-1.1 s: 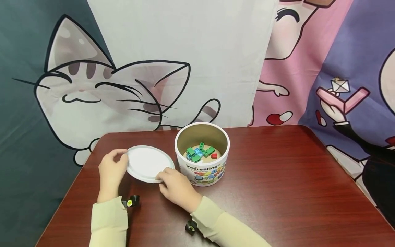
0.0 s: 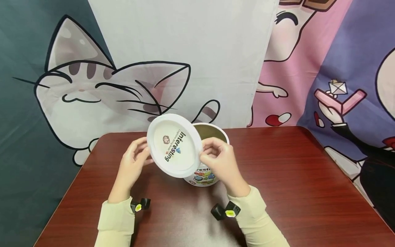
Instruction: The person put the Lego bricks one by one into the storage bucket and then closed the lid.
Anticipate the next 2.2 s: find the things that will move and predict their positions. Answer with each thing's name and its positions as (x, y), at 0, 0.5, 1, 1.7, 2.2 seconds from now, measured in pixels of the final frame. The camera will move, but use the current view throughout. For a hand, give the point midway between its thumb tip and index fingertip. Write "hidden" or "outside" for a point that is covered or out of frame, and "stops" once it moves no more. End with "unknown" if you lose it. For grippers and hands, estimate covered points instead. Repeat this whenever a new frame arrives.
round white bucket lid: (175, 145) (191, 143) (201, 143) stops
left hand: (147, 143) (162, 145) (178, 148) (179, 148) (186, 139)
right hand: (200, 152) (215, 141) (225, 135) (225, 134) (210, 133)

